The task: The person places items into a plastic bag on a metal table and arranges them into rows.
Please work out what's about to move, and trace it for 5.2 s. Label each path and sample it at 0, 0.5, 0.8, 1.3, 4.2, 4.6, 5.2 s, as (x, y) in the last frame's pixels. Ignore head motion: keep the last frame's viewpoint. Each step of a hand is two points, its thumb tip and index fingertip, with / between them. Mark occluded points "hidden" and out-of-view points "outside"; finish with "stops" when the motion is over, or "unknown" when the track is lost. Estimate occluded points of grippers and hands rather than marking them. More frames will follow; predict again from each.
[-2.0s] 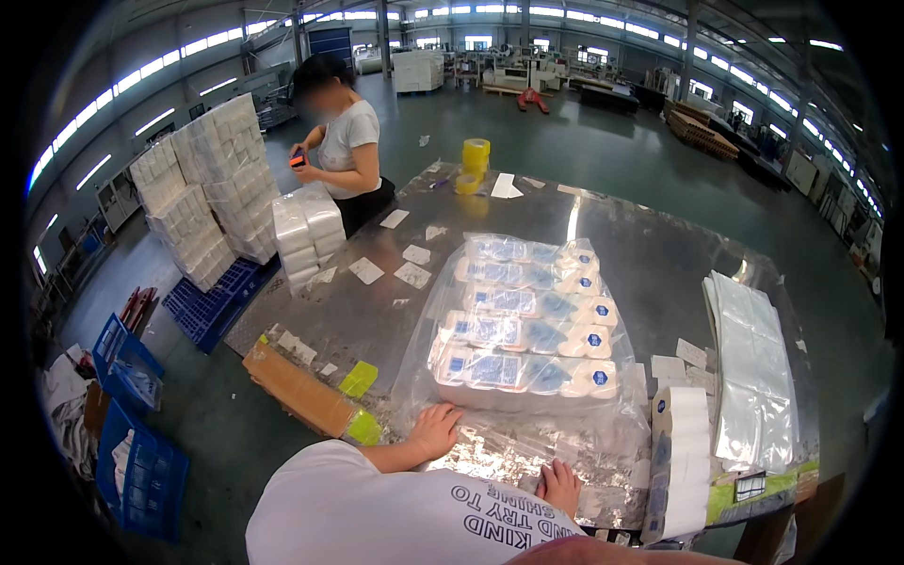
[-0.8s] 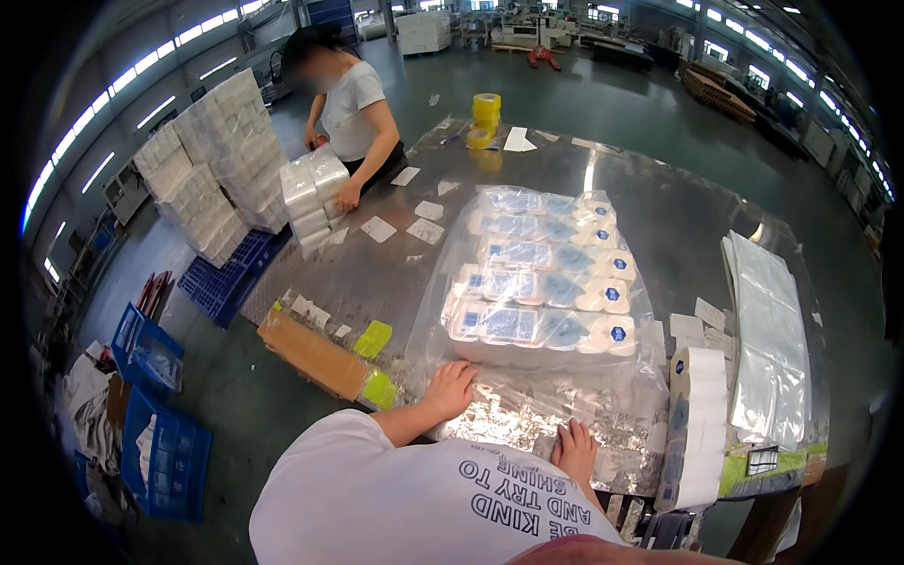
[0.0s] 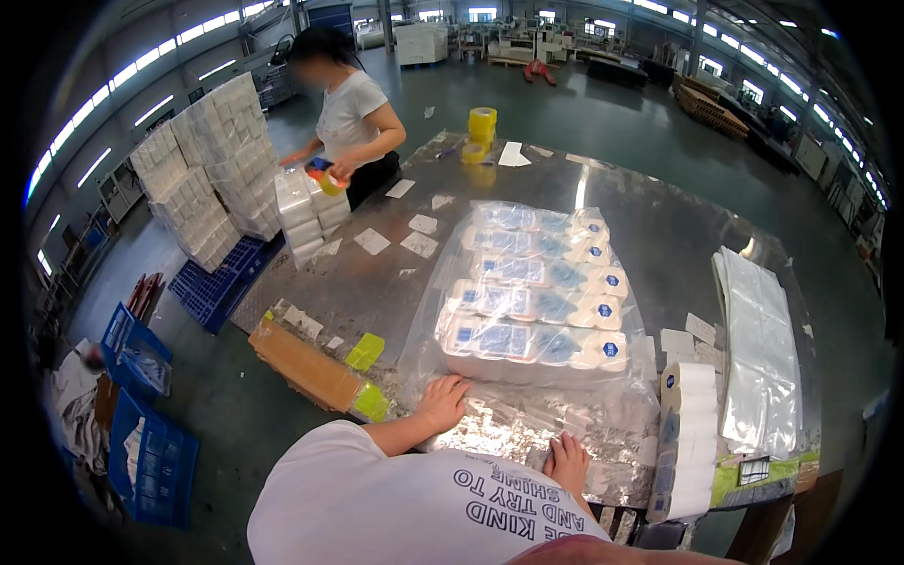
large clear plastic bag of toilet paper packs: (531, 305) (531, 305) (531, 305) (531, 305) (531, 305) (531, 305) (546, 315)
white and blue toilet paper pack: (685, 441) (685, 441) (687, 430) (653, 429) (624, 440) (638, 452) (651, 434)
right hand: (550, 459)/(554, 442) (602, 455)/(599, 447) (707, 440)/(725, 435) (664, 423)/(697, 416) (605, 461)/(646, 433) (655, 459)/(675, 438) (687, 448)/(672, 423)

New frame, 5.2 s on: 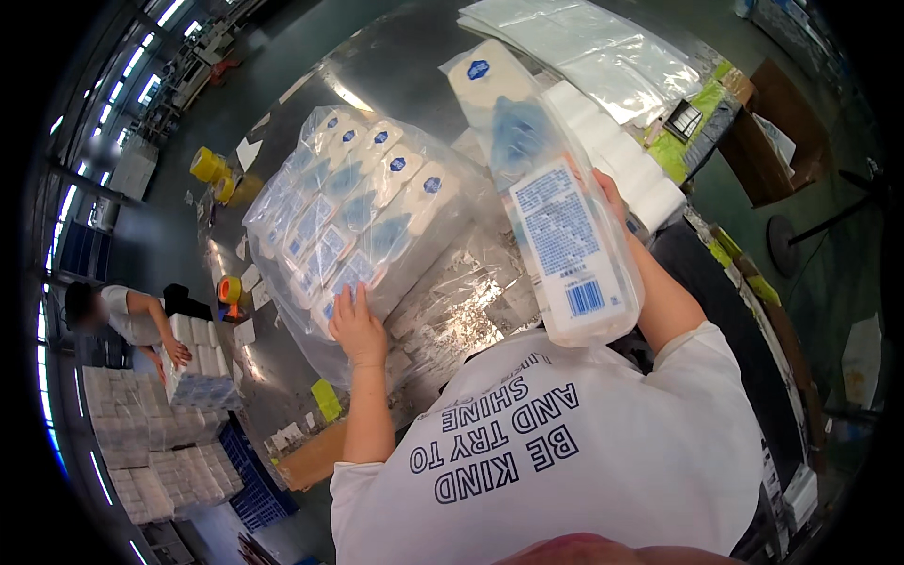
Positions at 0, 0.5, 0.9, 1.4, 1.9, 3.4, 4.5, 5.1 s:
large clear plastic bag of toilet paper packs: (364, 226) (347, 226) (288, 218) (316, 219) (340, 222) (335, 232) stops
white and blue toilet paper pack: (548, 198) (481, 330) (374, 195) (301, 196) (276, 171) stops
white and blue toilet paper pack: (619, 153) (619, 153) (619, 153) (619, 153) (619, 153) (528, 210) (515, 173) (519, 186)
left hand: (370, 311)/(361, 289) (261, 247)/(278, 235) (345, 274)/(356, 253) (460, 316)/(475, 300) (406, 294)/(412, 287) (377, 275)/(380, 271) (354, 264)/(358, 264) (353, 261)/(357, 262)
right hand: (593, 173)/(553, 171) (476, 249)/(447, 260) (374, 198)/(355, 199) (320, 241)/(326, 212) (507, 245)/(492, 237) (584, 249)/(590, 198) (488, 144)/(484, 120) (517, 187)/(503, 154)

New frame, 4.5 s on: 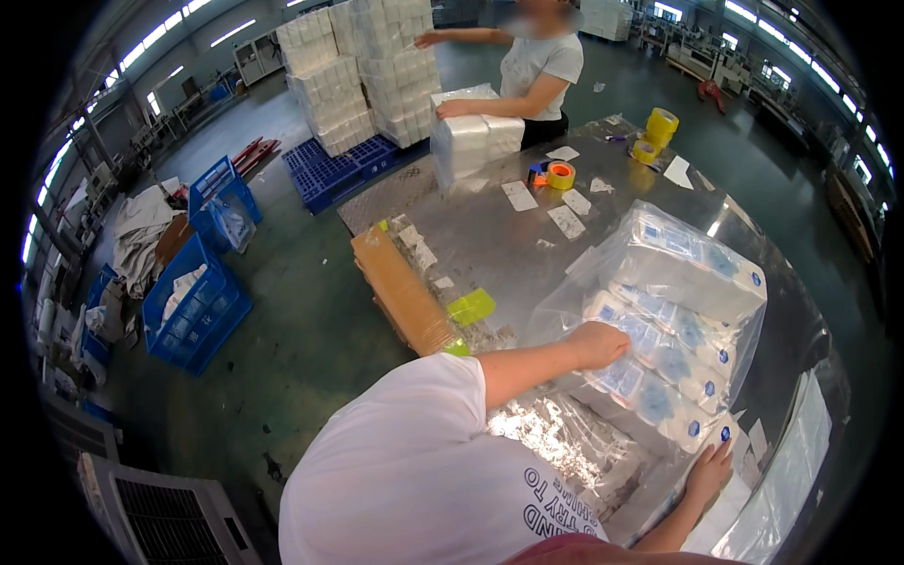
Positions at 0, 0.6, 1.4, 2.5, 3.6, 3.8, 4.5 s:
white and blue toilet paper pack: (688, 477) (679, 489) (670, 520) (700, 412) (703, 271) stops
white and blue toilet paper pack: (720, 511) (720, 511) (720, 511) (720, 511) (720, 511) (696, 538) (675, 508)
left hand: (625, 348)/(621, 349) (627, 348)/(623, 348) (620, 371)/(625, 356) (647, 393)/(651, 385) (620, 388)/(622, 389) (620, 377)/(620, 375) (616, 360)/(616, 359)
right hand: (712, 449)/(731, 440) (677, 481)/(705, 466) (662, 530)/(688, 520) (667, 419)/(657, 406) (689, 475)/(720, 460) (675, 541)/(684, 535) (637, 516)/(657, 517)

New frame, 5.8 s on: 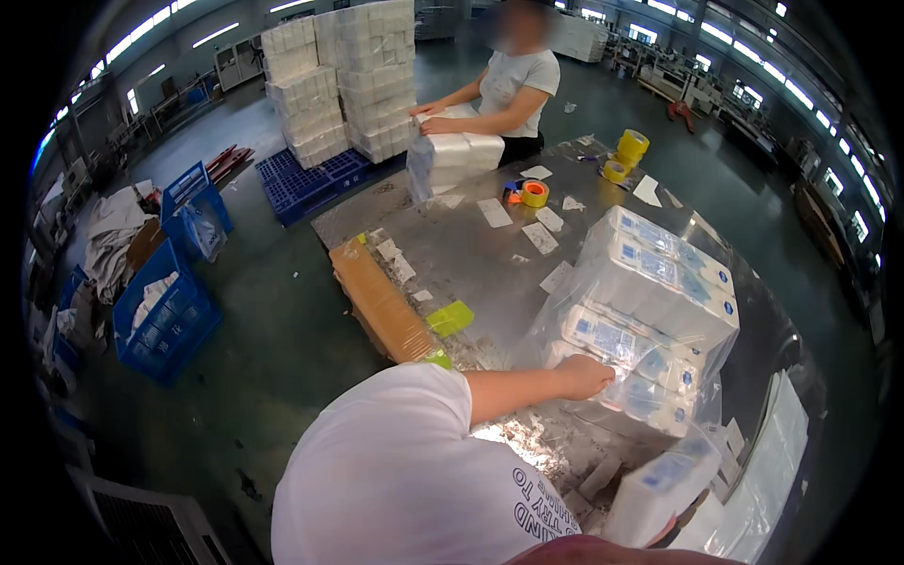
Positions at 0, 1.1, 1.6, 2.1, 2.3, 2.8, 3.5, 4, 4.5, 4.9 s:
large clear plastic bag of toilet paper packs: (647, 325) (667, 337) (659, 343) (644, 340) (641, 345) (641, 336) (646, 333) (655, 338) (680, 345) (673, 342)
white and blue toilet paper pack: (664, 487) (665, 362) (675, 318) (674, 305) stops
white and blue toilet paper pack: (702, 525) (702, 525) (702, 525) (679, 529) (672, 525) (651, 468) (644, 462) (625, 518) (666, 472) (675, 403)
left hand: (608, 382)/(606, 381) (639, 437)/(649, 436) (600, 453)/(611, 454) (598, 375)/(600, 375) (599, 374)/(598, 373) (596, 381)/(594, 381) (606, 382)/(603, 380) (634, 359)/(634, 369) (623, 443)/(633, 440) (666, 420)/(674, 415)
right hand: (671, 494)/(664, 478) (601, 412)/(591, 395) (608, 385)/(627, 362) (681, 550)/(690, 555) (655, 543)/(670, 546) (650, 486)/(643, 481) (646, 478)/(645, 467) (650, 526)/(642, 494) (669, 465)/(658, 441) (660, 421)/(649, 410)

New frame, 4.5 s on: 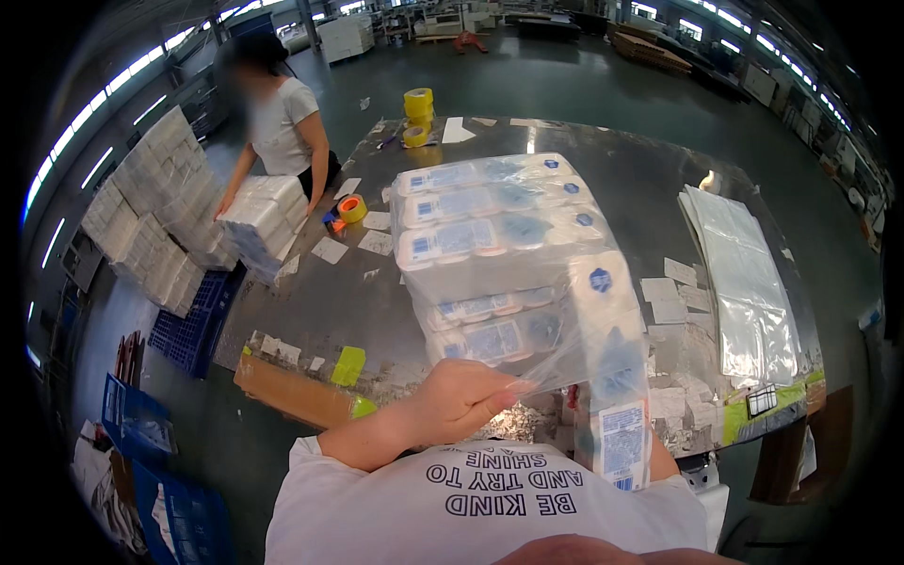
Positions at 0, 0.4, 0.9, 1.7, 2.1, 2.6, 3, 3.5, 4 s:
white and blue toilet paper pack: (612, 367) (582, 296) (513, 254) (511, 245) stops
white and blue toilet paper pack: hidden (690, 466) (690, 466) (690, 383) (638, 372) (603, 355) (640, 361) (561, 423) (631, 355)
left hand: (515, 391)/(529, 378) (556, 335)/(565, 323) (558, 399)/(571, 385) (497, 337)/(503, 331) (497, 334)/(501, 330) (502, 336)/(507, 331) (497, 338)/(502, 333) (517, 296)/(531, 299) (511, 374)/(514, 366)
right hand: (621, 351)/(594, 337) (587, 318)/(570, 314) (515, 294)/(515, 290) (710, 401)/(720, 403) (633, 395)/(650, 379) (619, 361)/(617, 363) (666, 378)/(639, 359) (651, 386)/(620, 371) (616, 373)/(588, 361)

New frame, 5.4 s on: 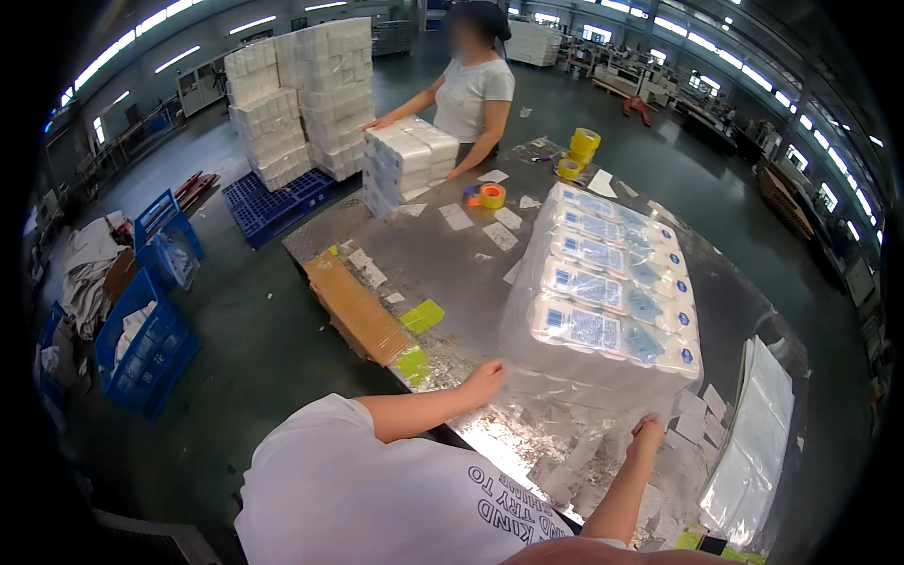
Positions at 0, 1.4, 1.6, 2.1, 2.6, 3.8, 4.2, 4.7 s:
large clear plastic bag of toilet paper packs: (607, 299) (390, 237) (389, 227) (399, 227) stops
white and blue toilet paper pack: (616, 209) (442, 155) (447, 150) (468, 158) stops
white and blue toilet paper pack: (617, 229) (423, 170) (424, 162) (447, 169) stops
white and blue toilet paper pack: (616, 254) (398, 188) (396, 177) (420, 181) stops
white and blue toilet paper pack: (616, 291) (368, 208) (364, 193) (384, 195) stops
white and blue toilet paper pack: (616, 339) (353, 242) (336, 216) (348, 212) stops
left hand: (509, 373)/(512, 372) (314, 269)/(316, 275) (313, 248)/(314, 252) (348, 358)/(341, 366) (483, 390)/(475, 400) (513, 422)/(504, 421) (521, 386)/(525, 360) (519, 389)/(523, 362)
right hand: (644, 425)/(647, 422) (414, 346)/(411, 347) (382, 334)/(381, 334) (422, 388)/(419, 387) (690, 466)/(689, 461) (706, 511)/(705, 514) (706, 520)/(702, 526) (706, 528)/(700, 534)

